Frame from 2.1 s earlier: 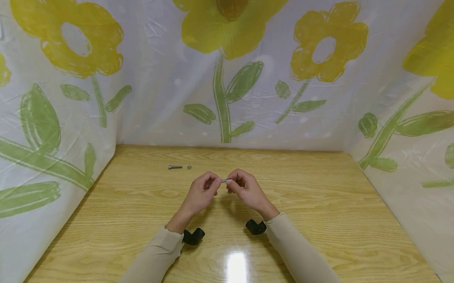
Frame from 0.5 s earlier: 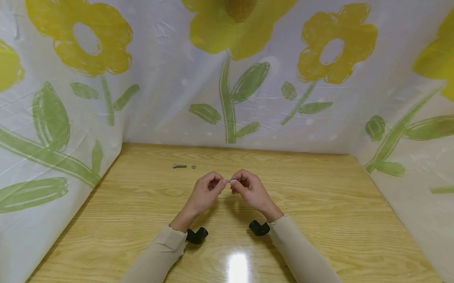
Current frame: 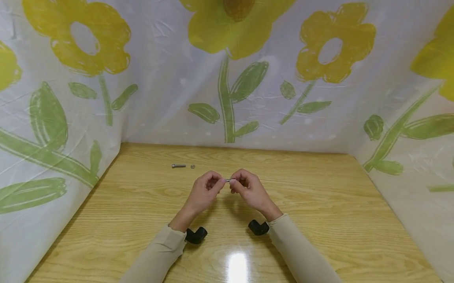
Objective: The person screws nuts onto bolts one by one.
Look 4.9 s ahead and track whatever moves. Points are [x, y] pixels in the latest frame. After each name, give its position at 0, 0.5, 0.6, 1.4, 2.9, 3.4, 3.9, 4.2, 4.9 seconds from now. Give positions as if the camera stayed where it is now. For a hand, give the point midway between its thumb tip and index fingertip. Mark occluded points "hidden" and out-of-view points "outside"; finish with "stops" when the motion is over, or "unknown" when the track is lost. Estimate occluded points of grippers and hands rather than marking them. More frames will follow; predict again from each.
silver metal bolt: [227, 180] [228, 180] [228, 181] [226, 180] [226, 178] [227, 169] [227, 169] [227, 170] [226, 172]
small silver hex nut: hidden hidden hidden [223, 180] [222, 178] [223, 169] stops
left hand: [221, 181] [221, 181] [222, 182] [220, 182] [219, 180] [219, 171] stops
right hand: [226, 181] [226, 182] [226, 182] [227, 181] [226, 179] [227, 170] stops

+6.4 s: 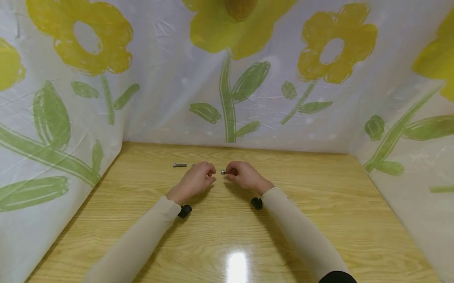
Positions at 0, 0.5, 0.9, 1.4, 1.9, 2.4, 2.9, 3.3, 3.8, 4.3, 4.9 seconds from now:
left hand: [212, 177] [202, 176] [194, 173] [184, 170] [176, 168] [172, 166] [172, 165] [173, 166] [171, 166] [169, 168] [168, 168]
right hand: [222, 175] [214, 173] [208, 172] [198, 170] [189, 168] stops

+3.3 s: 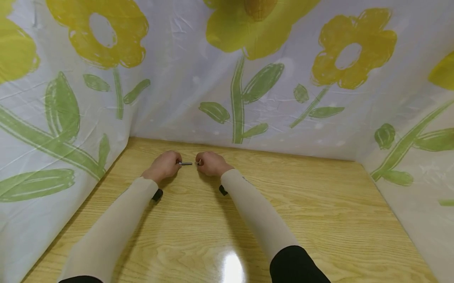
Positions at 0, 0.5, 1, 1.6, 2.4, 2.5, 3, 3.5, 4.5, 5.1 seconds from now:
silver metal bolt: [185, 164] [184, 164] [182, 166] [181, 166] [194, 167] [195, 167] [204, 171] [214, 175] [229, 178] [233, 179]
small silver hex nut: [199, 164] [198, 163] [198, 164] [199, 165] [207, 166] [210, 166] [224, 170] [232, 176] [245, 179] [243, 179]
left hand: [178, 165] [176, 164] [174, 166] [173, 166] [185, 169] [187, 169] [196, 173] [206, 177] [221, 180] [225, 181]
right hand: [193, 164] [193, 165] [194, 166] [195, 165] [203, 166] [205, 166] [219, 169] [227, 175] [240, 179] [239, 179]

